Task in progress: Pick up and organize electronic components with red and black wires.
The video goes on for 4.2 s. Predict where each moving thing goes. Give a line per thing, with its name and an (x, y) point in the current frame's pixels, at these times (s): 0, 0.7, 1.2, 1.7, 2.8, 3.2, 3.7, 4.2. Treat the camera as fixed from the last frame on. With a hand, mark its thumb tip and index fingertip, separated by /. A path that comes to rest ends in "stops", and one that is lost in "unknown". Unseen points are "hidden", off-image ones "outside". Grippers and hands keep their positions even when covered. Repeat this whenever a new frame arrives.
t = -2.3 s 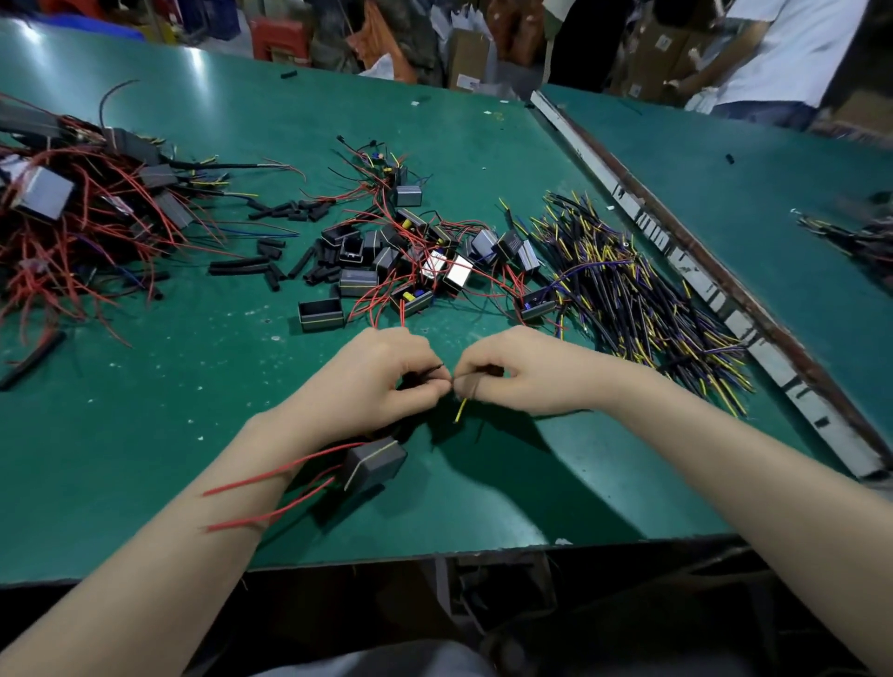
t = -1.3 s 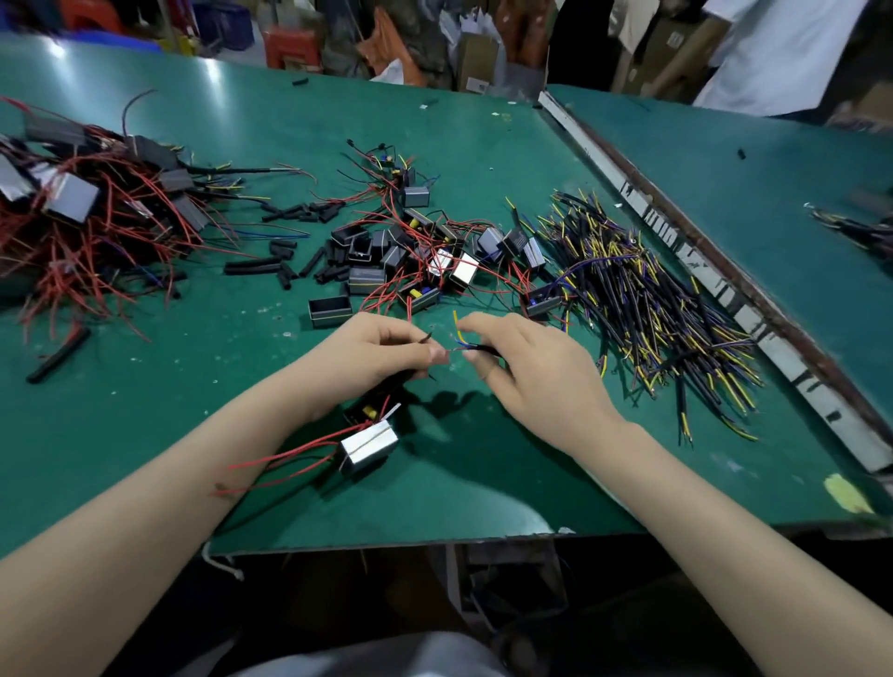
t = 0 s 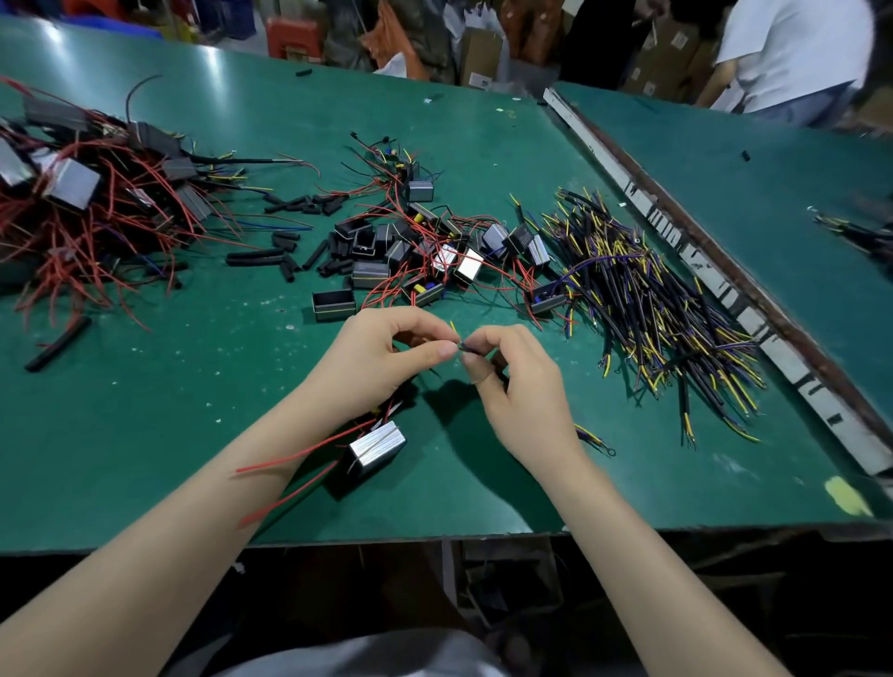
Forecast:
gray box module with red wires: (375, 447) (376, 455) (402, 451) (407, 458) stops
black-sleeved yellow and purple cable: (500, 371) (499, 372) (503, 381) (506, 382) (498, 381) (504, 395) (503, 389) (515, 389)
left hand: (455, 346)/(458, 342) (448, 347)/(453, 355) (456, 352)/(453, 336) (460, 345)/(463, 338) (446, 351)/(439, 344) (448, 354)/(439, 349) (443, 346)/(444, 331) (467, 357)/(472, 338)
right hand: (470, 352)/(468, 345) (456, 357)/(453, 359) (460, 342)/(455, 338) (462, 340)/(458, 338) (463, 344)/(461, 341) (465, 348)/(465, 348) (466, 353)/(456, 351) (477, 350)/(467, 343)

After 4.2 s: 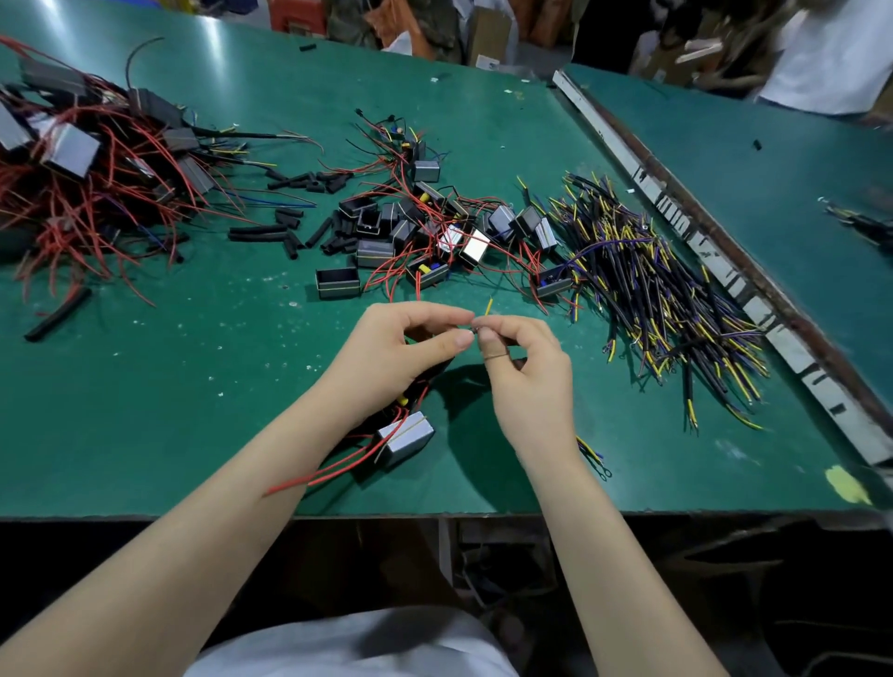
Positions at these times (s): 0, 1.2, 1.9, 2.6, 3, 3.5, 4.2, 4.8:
gray box module with red wires: (406, 436) (408, 436) (387, 415) (339, 371) (339, 375) (339, 379) (338, 392) hidden
black-sleeved yellow and purple cable: (519, 368) (523, 366) (550, 335) (527, 325) (506, 325) (510, 332) (510, 343) hidden
left hand: (472, 335)/(477, 316) (459, 320)/(468, 322) (453, 320)/(443, 336) (455, 299)/(452, 306) (455, 319)/(454, 324) (456, 308)/(456, 324) (459, 321)/(459, 323) (437, 311)/(449, 313)
right hand: (481, 329)/(471, 320) (470, 326)/(468, 319) (494, 324)/(487, 322) (458, 307)/(461, 307) (457, 313)/(459, 329) (468, 308)/(464, 315) (465, 310)/(461, 317) (459, 319)/(447, 335)

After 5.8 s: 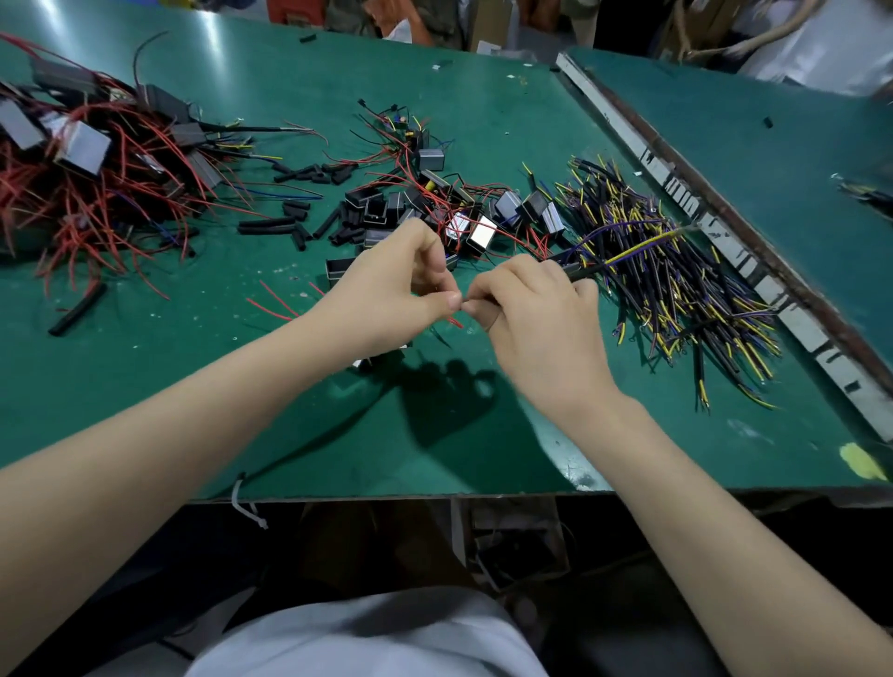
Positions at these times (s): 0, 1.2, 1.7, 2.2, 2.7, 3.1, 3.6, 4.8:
gray box module with red wires: (363, 362) (349, 382) (349, 386) (352, 396) (349, 388) hidden hidden hidden
black-sleeved yellow and purple cable: (575, 275) (565, 317) (567, 330) (535, 334) (522, 343) (528, 339) stops
left hand: (456, 299)/(439, 272) (463, 316)/(435, 291) (470, 322)/(452, 303) (429, 344)/(424, 332) (437, 324)/(440, 317) (458, 325)/(461, 317) (456, 333)/(458, 318) (460, 330)/(454, 308)
right hand: (468, 296)/(478, 300) (467, 313)/(470, 327) (474, 332)/(482, 338) (461, 333)/(472, 335) (478, 327)/(480, 294) (506, 309)/(498, 278) (512, 302)/(500, 274) (493, 317)/(485, 328)

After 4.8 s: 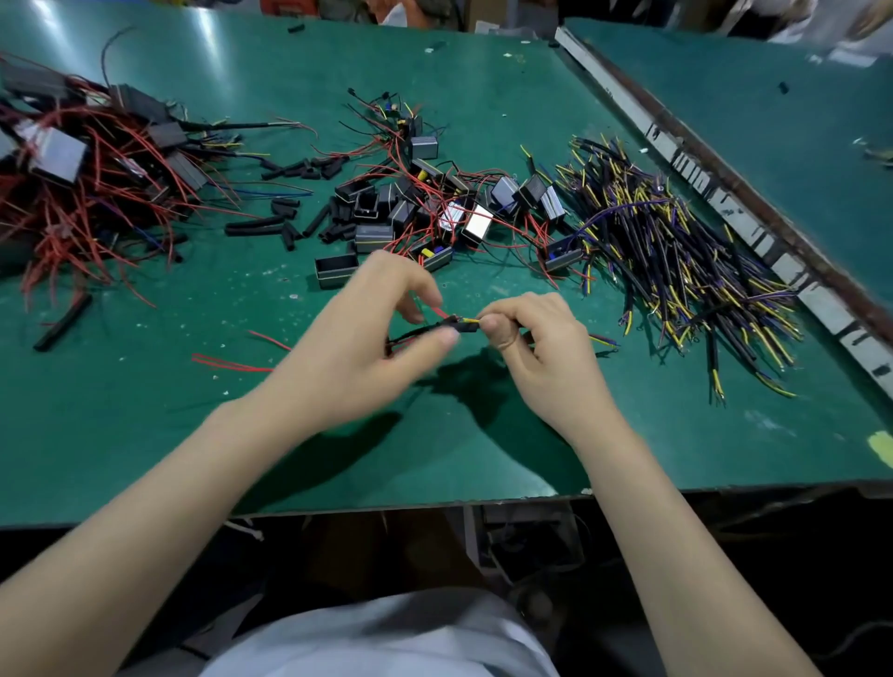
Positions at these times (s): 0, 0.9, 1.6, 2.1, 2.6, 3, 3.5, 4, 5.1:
gray box module with red wires: hidden (334, 394) (334, 372) (332, 385) (339, 386) (344, 387) (350, 390) hidden (258, 326)
black-sleeved yellow and purple cable: (530, 335) (522, 325) (520, 329) (516, 330) (515, 330) (518, 324) (523, 325) (525, 324) (375, 185)
left hand: (450, 329)/(443, 306) (438, 331)/(438, 327) (436, 342)/(434, 327) (450, 338)/(445, 318) (451, 336)/(444, 323) (467, 327)/(459, 313) (459, 320)/(460, 319) (463, 323)/(462, 316) (316, 214)/(325, 253)
right hand: (486, 312)/(480, 323) (473, 317)/(468, 319) (465, 315)/(463, 318) (466, 320)/(460, 315) (462, 330)/(457, 331) (476, 315)/(469, 319) (476, 315)/(474, 316) (480, 322)/(478, 289) (400, 188)/(394, 166)

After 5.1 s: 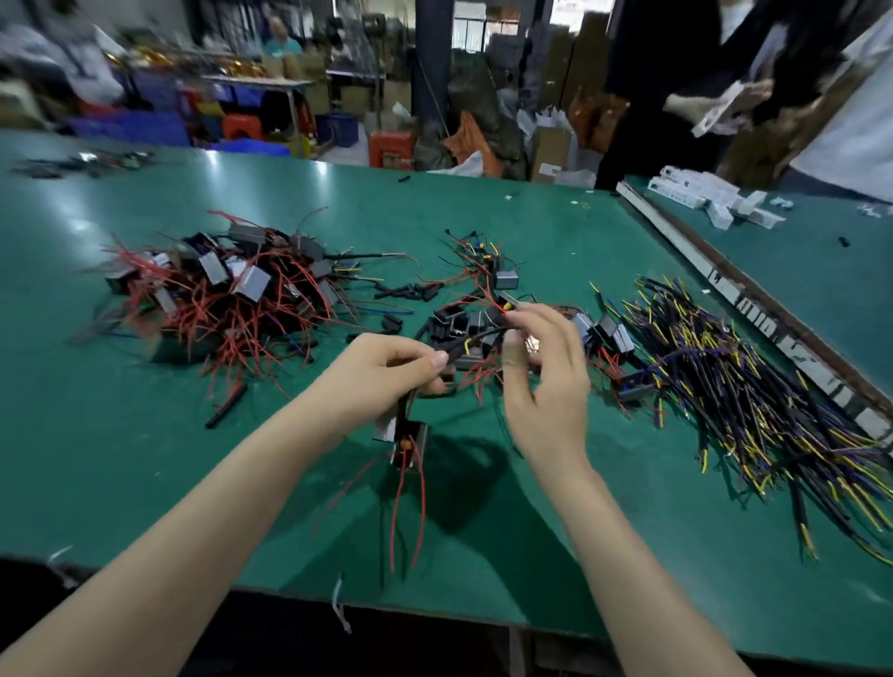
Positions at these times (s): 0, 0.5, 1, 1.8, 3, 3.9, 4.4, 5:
gray box module with red wires: (405, 440) (257, 221) (223, 263) (251, 247) stops
dark box module with red, black and blue wires: (519, 379) (519, 379) (519, 379) (498, 363) (525, 436) (564, 385) (590, 411) (548, 443)
left hand: (448, 351)/(451, 381) (279, 127)/(296, 150) (321, 242)/(294, 244) (473, 337)/(489, 319) (500, 348)/(516, 345) (543, 385)/(539, 353) (538, 381)/(546, 343) (507, 342)/(555, 398)
right hand: (515, 336)/(510, 318) (417, 362)/(415, 338) (416, 362)/(414, 338) (488, 352)/(486, 327) (524, 402)/(516, 407) (598, 287)/(596, 281) (570, 285)/(552, 259) (572, 346)/(551, 333)

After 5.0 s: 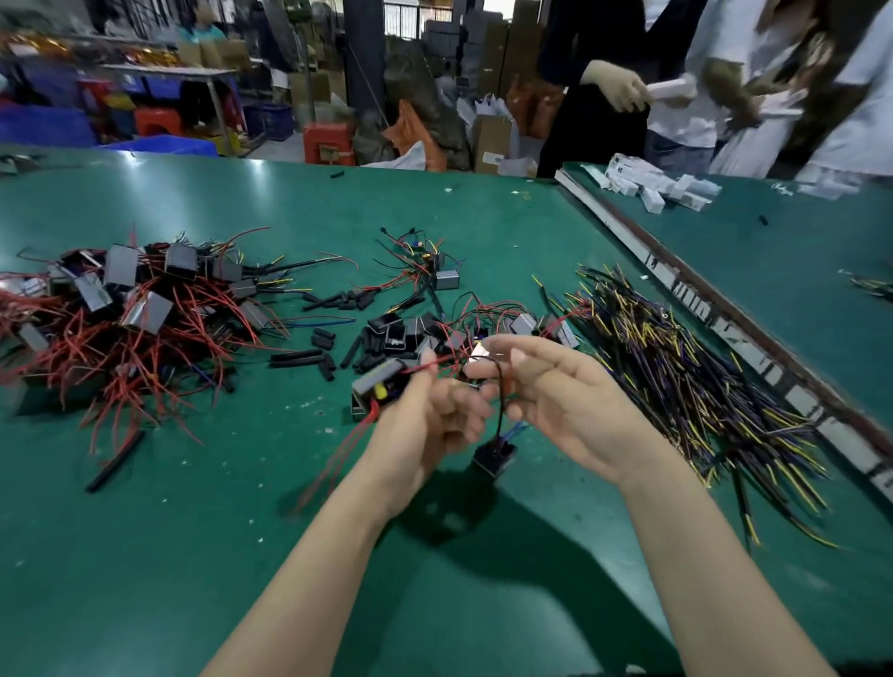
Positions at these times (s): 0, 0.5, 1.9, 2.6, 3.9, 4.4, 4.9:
dark box module with red, black and blue wires: (494, 455) (460, 430) (421, 559) (403, 544) (379, 517) (367, 502) (371, 506)
left hand: (436, 356)/(490, 417) (464, 345)/(458, 349) (457, 421)/(471, 411) (472, 427)/(473, 439) (463, 403)/(475, 422) (459, 407)/(472, 415) (449, 393)/(463, 400)
right hand: (504, 359)/(481, 345) (443, 361)/(458, 325) (455, 392)/(443, 378) (486, 393)/(488, 404) (468, 392)/(457, 376) (475, 391)/(482, 408) (500, 365)/(497, 349)

